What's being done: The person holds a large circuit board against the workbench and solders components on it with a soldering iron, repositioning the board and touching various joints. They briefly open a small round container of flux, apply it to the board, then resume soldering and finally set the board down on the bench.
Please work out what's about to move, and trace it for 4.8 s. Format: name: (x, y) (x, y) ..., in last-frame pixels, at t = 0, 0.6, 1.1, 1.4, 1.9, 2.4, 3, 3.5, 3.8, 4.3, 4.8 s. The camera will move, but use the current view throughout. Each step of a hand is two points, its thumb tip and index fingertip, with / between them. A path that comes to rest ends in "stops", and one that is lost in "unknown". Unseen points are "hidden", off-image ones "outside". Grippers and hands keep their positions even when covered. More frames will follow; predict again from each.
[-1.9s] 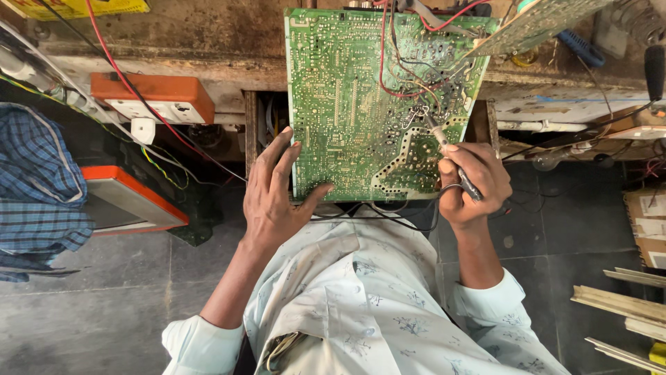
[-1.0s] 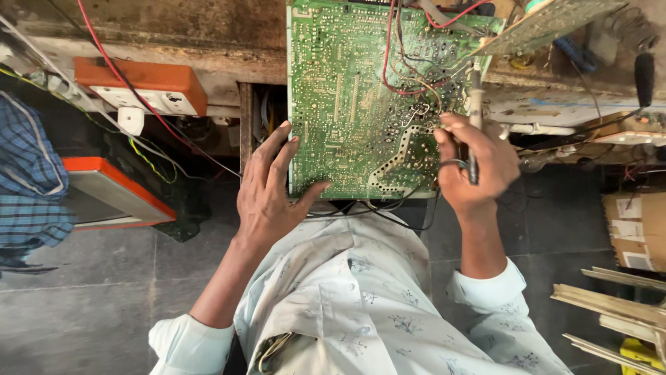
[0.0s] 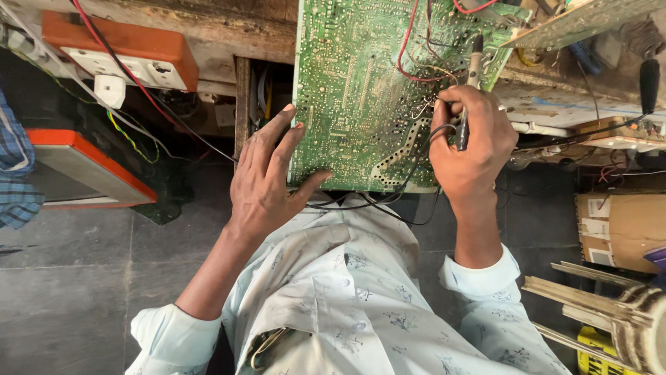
beige and black test probe: (470, 89) (472, 86) (481, 89) (468, 93) (460, 103) (440, 111) (474, 110) (457, 111) (463, 110) (481, 131) (486, 155)
left hand: (327, 173)/(298, 125) (326, 173)/(298, 123) (324, 174)/(295, 124) (323, 174)/(295, 124) (324, 175)/(296, 125) (323, 174)/(297, 124) (325, 173)/(298, 124) (326, 173)/(298, 124) (333, 173)/(304, 124) (337, 172)/(312, 122) (338, 172)/(314, 122)
right hand: (441, 101)/(451, 91) (438, 102)/(452, 90) (441, 103)/(463, 94) (441, 108)/(454, 103) (447, 117)/(445, 114) (445, 121)/(430, 126) (461, 127)/(461, 119) (462, 139)/(450, 124) (472, 146)/(459, 123) (459, 145)/(476, 139) (468, 169)/(485, 149)

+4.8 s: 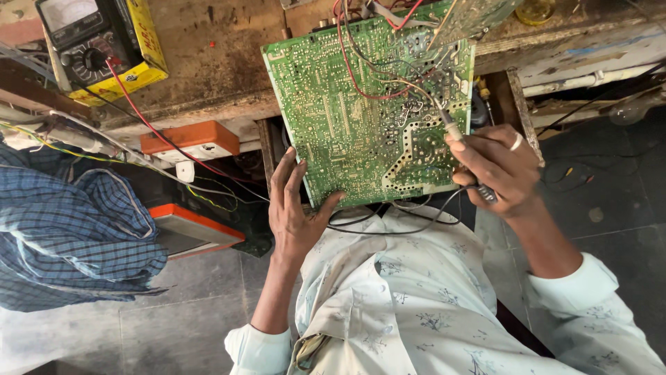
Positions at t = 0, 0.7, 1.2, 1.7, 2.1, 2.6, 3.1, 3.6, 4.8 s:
beige and black test probe: (461, 148) (461, 147) (458, 148) (454, 147) (442, 157) (443, 156) (443, 153) (443, 153) (449, 154)
right hand: (451, 164)/(454, 143) (459, 149)/(456, 134) (458, 152)/(452, 138) (456, 153)/(450, 138) (442, 160)/(436, 146) (446, 159)/(441, 146) (441, 156)/(438, 144) (441, 160)/(439, 144) (451, 160)/(447, 145)

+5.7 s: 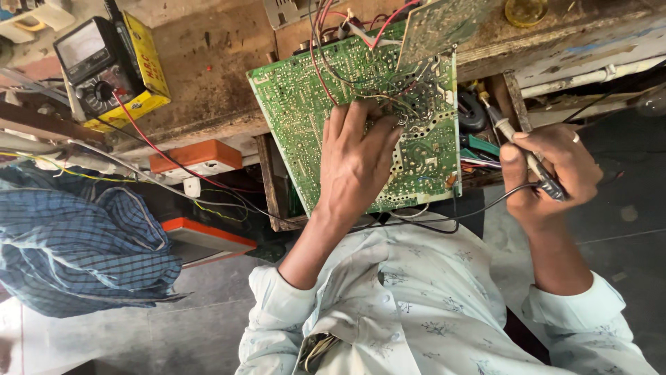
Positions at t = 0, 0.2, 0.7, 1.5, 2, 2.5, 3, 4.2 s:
beige and black test probe: (521, 149) (531, 146) (569, 116) hidden hidden hidden hidden hidden
small round yellow flux container: (526, 9) (526, 9) (526, 9) (526, 9) (536, 16) (426, 143) (413, 134) (409, 136)
left hand: (399, 134)/(394, 120) (395, 132)/(395, 118) (387, 125)/(386, 114) (392, 127)/(393, 114) (390, 125)/(390, 111) (389, 124)/(386, 112) (383, 129)/(382, 116) (384, 130)/(384, 117)
right hand: (508, 147)/(523, 135) (518, 141)/(529, 127) (550, 116)/(556, 90) (551, 49)/(575, 19) (528, 34)/outside (425, 165)/(449, 122) (410, 157)/(434, 112) (406, 158)/(430, 114)

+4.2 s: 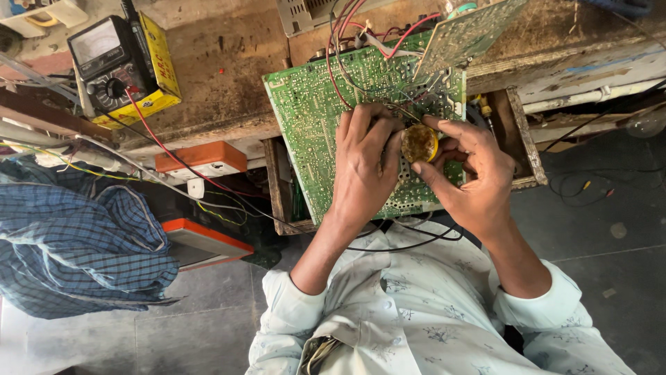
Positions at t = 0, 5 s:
small round yellow flux container: (418, 144) (516, 36)

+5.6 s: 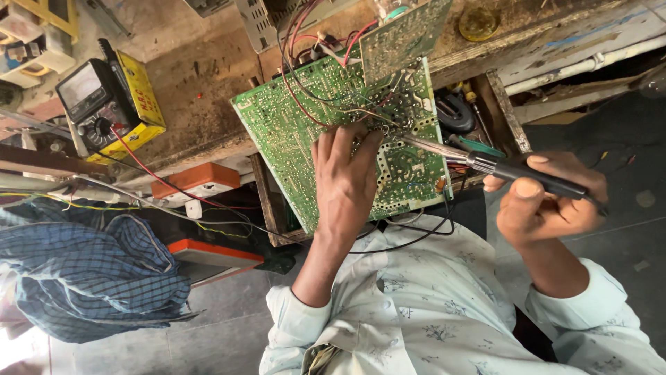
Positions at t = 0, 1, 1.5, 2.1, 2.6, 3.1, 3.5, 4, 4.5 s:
black-handled soldering iron: (497, 167) (483, 163) (480, 166) (472, 171) (480, 173) (475, 173) (472, 175) (474, 182) (487, 181)
left hand: (371, 155)/(378, 132) (374, 152)/(380, 130) (374, 154)/(381, 131) (377, 147)/(381, 131) (376, 150)/(382, 131) (377, 146)/(381, 132) stops
right hand: (531, 183)/(552, 159) (494, 177)/(518, 156) (484, 177)/(508, 157) (467, 186)/(504, 165) (475, 186)/(518, 168) (467, 185)/(510, 168) (466, 187)/(503, 169) (472, 194)/(502, 176) (486, 195)/(525, 176)

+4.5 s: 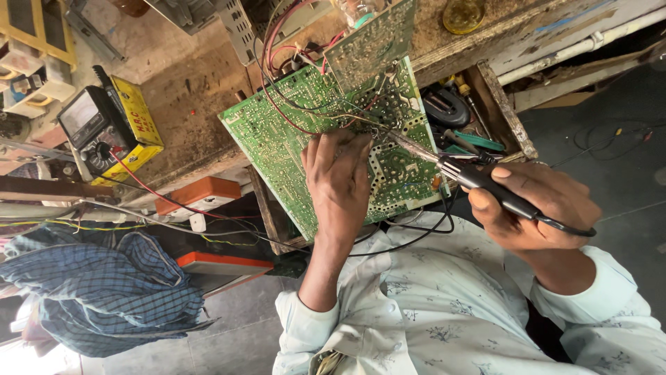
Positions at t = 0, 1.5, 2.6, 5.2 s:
left hand: (366, 149)/(367, 136) (372, 141)/(369, 133) (364, 167)/(363, 141) (363, 269)/(365, 250)
right hand: (474, 195)/(513, 173) (480, 192)/(519, 169) (491, 184)/(544, 189) unknown

